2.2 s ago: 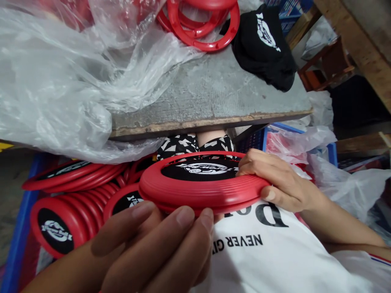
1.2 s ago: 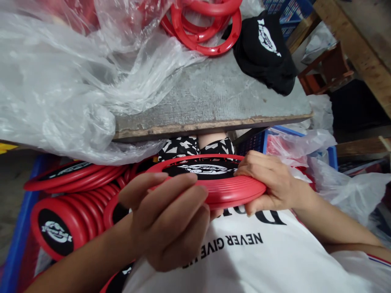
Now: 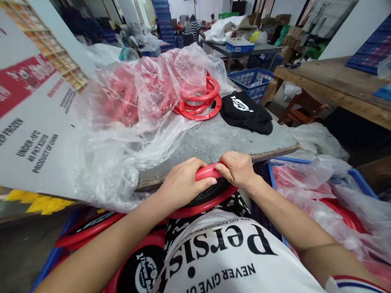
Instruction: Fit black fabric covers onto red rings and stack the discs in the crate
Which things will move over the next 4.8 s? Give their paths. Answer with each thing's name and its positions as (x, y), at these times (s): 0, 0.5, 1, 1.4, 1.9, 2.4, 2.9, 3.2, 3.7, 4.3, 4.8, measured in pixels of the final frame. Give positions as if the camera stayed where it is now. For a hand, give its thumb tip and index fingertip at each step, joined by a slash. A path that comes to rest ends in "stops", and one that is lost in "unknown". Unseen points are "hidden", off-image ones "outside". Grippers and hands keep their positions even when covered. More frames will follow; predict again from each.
red ring disc with black fabric cover: (205, 192) (213, 185) (205, 191) (214, 185) (212, 181) (215, 182) (224, 179) (226, 179) (234, 180) (225, 182) (232, 185)
left hand: (213, 178)/(208, 171) (205, 191)/(203, 185) (216, 172)/(206, 177) (220, 167)/(215, 166) (215, 160)/(206, 164) (231, 161)/(222, 163) (228, 164)/(222, 162) (227, 164)/(219, 165) (239, 167)/(233, 160) (222, 166)/(219, 163) (240, 170)/(234, 167)
right hand: (217, 164)/(222, 167) (248, 154)/(240, 163) (232, 152)/(228, 159) (233, 146)/(236, 158) (246, 145)/(244, 159) (225, 145)/(230, 156) (241, 139)/(242, 154) (242, 139)/(243, 151) (248, 138)/(248, 153) (259, 146)/(255, 160) (243, 148)/(247, 160)

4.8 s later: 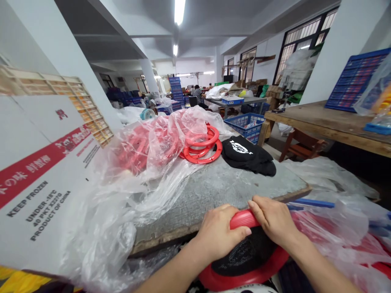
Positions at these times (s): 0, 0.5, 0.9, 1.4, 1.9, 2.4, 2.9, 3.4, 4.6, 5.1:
red ring disc with black fabric cover: (243, 251) (257, 244) (231, 244) (237, 248) (240, 246) (244, 246) (245, 247) (246, 248) (245, 244) (247, 238)
left hand: (249, 229)/(242, 223) (237, 231)/(234, 216) (226, 229)/(226, 217) (238, 232)/(236, 220) (238, 226)/(235, 219) (244, 227)/(239, 212) (244, 231)/(238, 215) (245, 231)/(239, 215) (239, 227)/(235, 212) (240, 226)/(237, 215)
right hand: (248, 200)/(256, 214) (279, 194)/(281, 209) (265, 201)/(259, 212) (249, 202)/(255, 214) (243, 205)/(249, 210) (246, 200)/(254, 210) (248, 201)/(257, 211) (250, 202)/(258, 212) (251, 196)/(259, 208) (252, 194)/(258, 204)

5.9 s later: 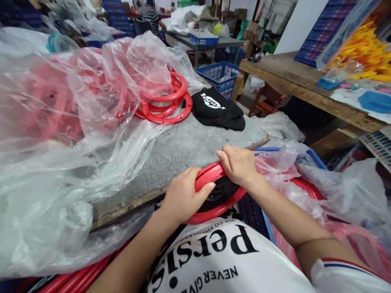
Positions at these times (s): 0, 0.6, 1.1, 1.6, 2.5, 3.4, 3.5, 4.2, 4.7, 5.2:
red ring disc with black fabric cover: (215, 194) (220, 184) (208, 196) (211, 180) (215, 181) (190, 194) (190, 199) (175, 205) (108, 266) outside
left hand: (211, 183)/(207, 175) (207, 186)/(202, 176) (200, 189)/(196, 179) (186, 189)/(185, 182) (188, 216)/(198, 216) (156, 222)/(153, 212) (157, 231)/(153, 219) (119, 256)/(122, 240) outside outside
right hand: (218, 152)/(223, 160) (243, 136)/(239, 152) (223, 151)/(226, 165) (244, 159)/(234, 161) (258, 142)/(238, 152) (238, 160)/(220, 160) (238, 163)/(217, 162) (206, 195)/(206, 179) (156, 245)/(154, 218) (175, 253)/(169, 247)

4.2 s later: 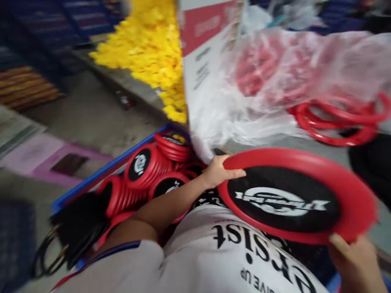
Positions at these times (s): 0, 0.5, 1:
red ring disc with black fabric cover: (290, 198) (218, 171) (160, 182)
left hand: (246, 178)/(240, 170) (168, 178)/(173, 174) (143, 187)/(143, 190)
right hand: (321, 227)/(322, 214) (243, 196)/(246, 180) (238, 213)/(234, 205)

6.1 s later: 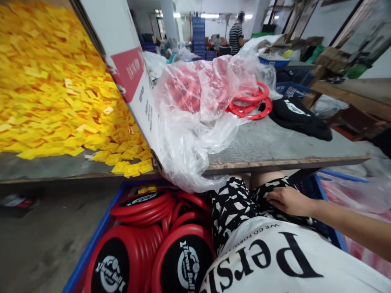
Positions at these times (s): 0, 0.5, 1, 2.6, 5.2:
right hand: (271, 199)/(269, 203) (269, 190)/(266, 193) (253, 195)/(249, 194) (248, 191)/(244, 190) unknown

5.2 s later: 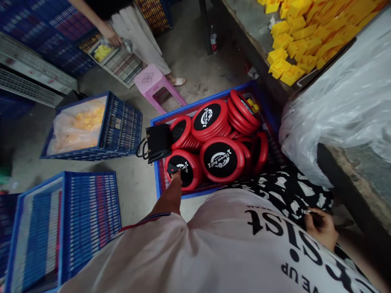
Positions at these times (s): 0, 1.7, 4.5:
black handbag with loop handles: (158, 142) (157, 124) outside

